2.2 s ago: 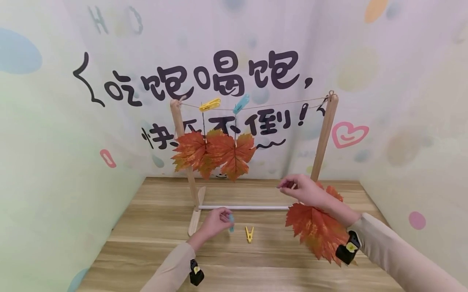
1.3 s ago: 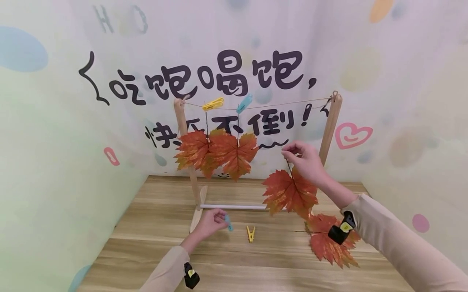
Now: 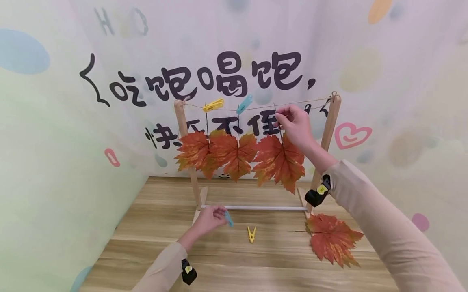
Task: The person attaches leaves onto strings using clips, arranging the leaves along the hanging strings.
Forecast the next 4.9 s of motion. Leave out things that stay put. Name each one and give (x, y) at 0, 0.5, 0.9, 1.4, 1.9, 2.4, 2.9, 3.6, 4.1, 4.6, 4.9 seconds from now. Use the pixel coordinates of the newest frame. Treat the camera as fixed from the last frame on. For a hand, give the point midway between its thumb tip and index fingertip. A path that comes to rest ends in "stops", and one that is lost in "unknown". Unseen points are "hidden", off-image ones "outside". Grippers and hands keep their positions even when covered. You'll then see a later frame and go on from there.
red-orange maple leaf: (280, 161) (282, 162) (282, 160) (278, 159) (277, 158) (277, 156) (277, 156) (275, 156) stops
blue clothespin: (229, 218) (238, 186) (244, 154) (256, 116) (261, 97) (262, 98) (264, 98) (268, 101) stops
left hand: (227, 216) (235, 184) (242, 152) (249, 113) (254, 97) (258, 95) (260, 97) (261, 97) stops

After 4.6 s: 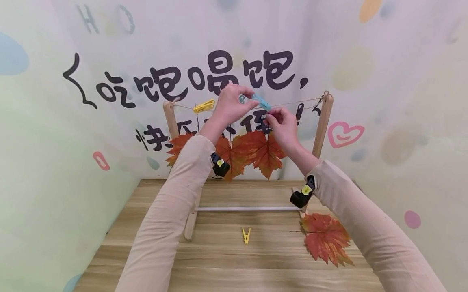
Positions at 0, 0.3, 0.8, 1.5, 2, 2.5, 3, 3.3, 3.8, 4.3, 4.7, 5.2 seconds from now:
left hand: (256, 98) (256, 98) (251, 94) (249, 101) (253, 124) (253, 149) (249, 181) (247, 194) (245, 206) (244, 218) (242, 223) (241, 226)
right hand: (266, 114) (267, 115) (267, 116) (280, 122) (284, 139) (287, 165) (291, 195) (293, 206) (293, 218) (290, 229) stops

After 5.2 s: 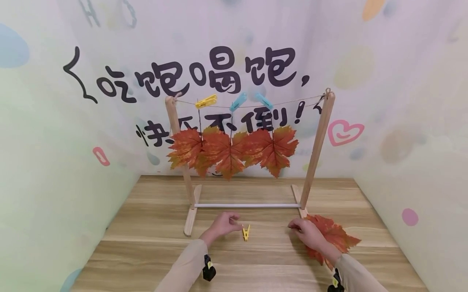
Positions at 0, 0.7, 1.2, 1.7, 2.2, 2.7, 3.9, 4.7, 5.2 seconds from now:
red-orange maple leaf: (330, 238) (327, 240) (323, 237) (319, 238) (315, 241) (314, 249) (316, 227) (316, 211) (315, 209)
yellow clothespin: (246, 233) (247, 232) (247, 233) (246, 232) (245, 233) (244, 235) (248, 222) (247, 204) (250, 193)
left hand: (241, 222) (243, 225) (246, 225) (248, 229) (246, 230) (245, 232) (249, 219) (247, 202) (248, 190)
right hand: (290, 228) (289, 226) (286, 223) (282, 224) (280, 229) (277, 236) (280, 212) (289, 177) (290, 170)

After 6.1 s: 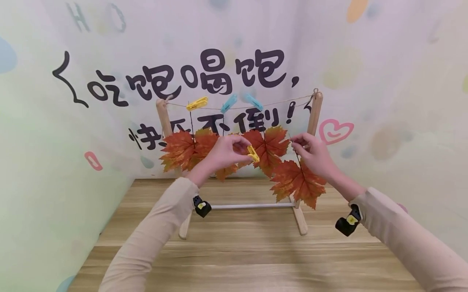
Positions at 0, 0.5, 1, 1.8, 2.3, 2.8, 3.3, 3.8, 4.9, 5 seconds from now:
red-orange maple leaf: (298, 182) (296, 173) (294, 165) (293, 156) (289, 151) stops
yellow clothespin: (253, 153) (254, 134) (262, 114) (276, 89) (281, 90) (283, 93) (284, 94) stops
left hand: (250, 153) (250, 133) (256, 114) (271, 89) (276, 87) (278, 90) (279, 90) (281, 90) stops
right hand: (290, 143) (289, 133) (290, 125) (291, 112) stops

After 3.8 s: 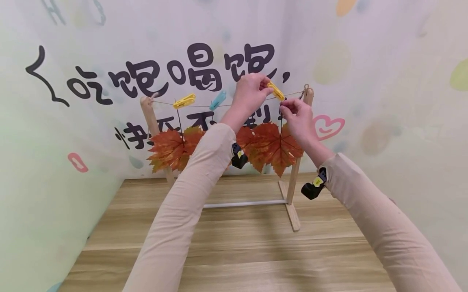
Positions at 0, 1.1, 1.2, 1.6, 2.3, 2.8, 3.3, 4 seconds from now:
red-orange maple leaf: (278, 147) (278, 147) (278, 147) (278, 147) (274, 151) (269, 150) stops
left hand: (271, 87) (273, 88) (273, 88) (272, 88) (271, 84) (268, 83) (257, 97) (229, 140)
right hand: (280, 105) (281, 106) (280, 107) (280, 108) (280, 108) (284, 111) (288, 121) (289, 146)

